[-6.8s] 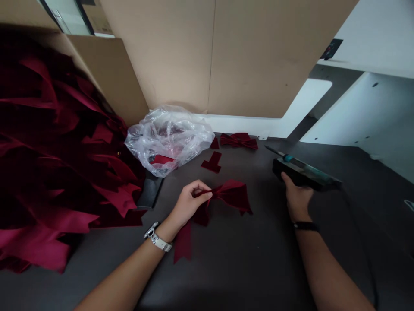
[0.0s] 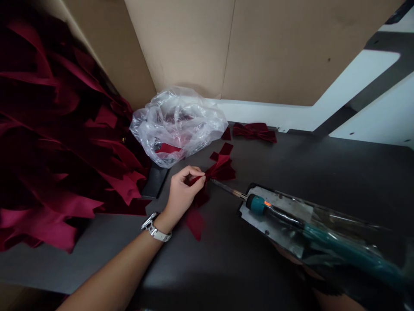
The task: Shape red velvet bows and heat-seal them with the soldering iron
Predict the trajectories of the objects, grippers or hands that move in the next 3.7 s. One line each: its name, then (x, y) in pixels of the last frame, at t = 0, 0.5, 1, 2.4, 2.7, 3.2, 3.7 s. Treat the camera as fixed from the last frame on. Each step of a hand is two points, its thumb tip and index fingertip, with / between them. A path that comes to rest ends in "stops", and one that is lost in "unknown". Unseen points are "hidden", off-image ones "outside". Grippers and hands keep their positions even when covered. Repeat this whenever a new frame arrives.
soldering iron on black stand: hidden (298, 209) (344, 180) (332, 179) stops
red velvet bow with tails: (206, 177) (208, 179) (233, 200) (232, 201) (231, 204) (231, 199) (234, 196)
left hand: (205, 177)/(203, 178) (206, 179)/(203, 180) (231, 219)/(227, 224) (228, 223)/(227, 225) (228, 220)/(229, 228) (221, 198)/(232, 200) (220, 198)/(233, 201)

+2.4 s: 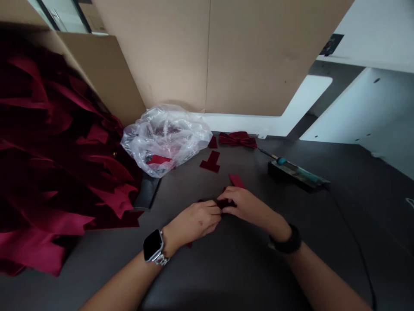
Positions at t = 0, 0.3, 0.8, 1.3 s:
left hand: (219, 224)/(218, 227) (219, 221)/(220, 228) (210, 201)/(220, 202) (209, 201)/(221, 202)
right hand: (224, 209)/(218, 204) (223, 213)/(221, 208) (226, 200)/(220, 200) (229, 194)/(223, 195)

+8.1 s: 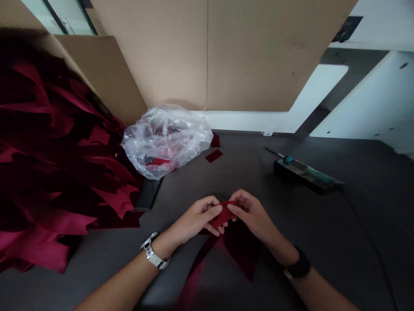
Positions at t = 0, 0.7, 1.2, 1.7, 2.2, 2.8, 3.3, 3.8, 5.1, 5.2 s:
small red velvet strip: (223, 213) (225, 214) (224, 213) (222, 212) (221, 211) (222, 215) (220, 214) (221, 205) (230, 199) (230, 199)
left hand: (225, 206)/(221, 213) (224, 209)/(220, 212) (224, 211)/(218, 212) (221, 208)/(215, 208) (218, 203)/(211, 205) (225, 214)/(219, 217) (217, 204)/(211, 207) (223, 205)/(219, 204) (229, 214)/(224, 225) (227, 213)/(224, 227)
right hand: (227, 205)/(231, 205) (228, 212)/(226, 210) (226, 208)/(226, 211) (226, 210)/(223, 215) (225, 208)/(224, 215) (219, 217)/(221, 224) (223, 213)/(228, 224) (224, 207)/(225, 217) (225, 206)/(228, 215) (225, 206)/(228, 214)

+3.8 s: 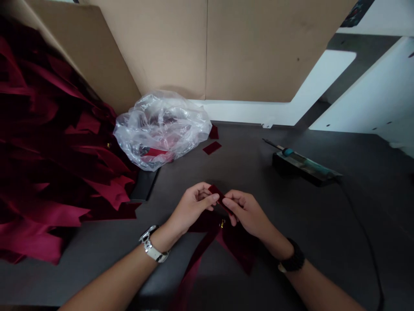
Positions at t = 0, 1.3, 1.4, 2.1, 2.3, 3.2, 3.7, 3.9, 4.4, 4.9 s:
red velvet bow with tails: (221, 227) (218, 222) (218, 222) (219, 214) (219, 206) (220, 203) (219, 199) (220, 199) (220, 201) (221, 197)
small red velvet strip: (219, 197) (227, 191) (227, 191) (220, 201) (222, 193) stops
left hand: (220, 196)/(216, 196) (226, 205)/(221, 217) (224, 205)/(221, 218) (213, 219)/(217, 224) (217, 208)/(217, 207) (220, 198)/(217, 199) (219, 195)/(212, 197) stops
right hand: (222, 198)/(222, 209) (223, 197)/(225, 206) (223, 197)/(225, 206) (222, 205)/(221, 203) (225, 196)/(224, 194) (223, 199)/(226, 201) (227, 195)/(228, 195) (228, 195)/(231, 196) (230, 198)/(233, 199) (232, 199)/(234, 199)

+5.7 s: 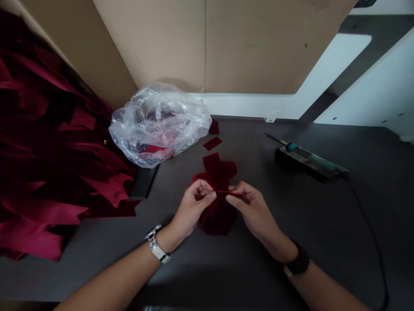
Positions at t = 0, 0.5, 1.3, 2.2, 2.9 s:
red velvet bow with tails: (219, 196) (220, 193) (222, 195) (236, 219) (227, 215)
left hand: (220, 193)/(212, 194) (223, 195)/(219, 193) (221, 197)/(226, 191) (224, 219)/(226, 206) (224, 214)/(220, 204)
right hand: (226, 196)/(234, 201) (225, 196)/(230, 200) (228, 195)/(230, 196) (241, 217)/(225, 227) (224, 208)/(224, 209)

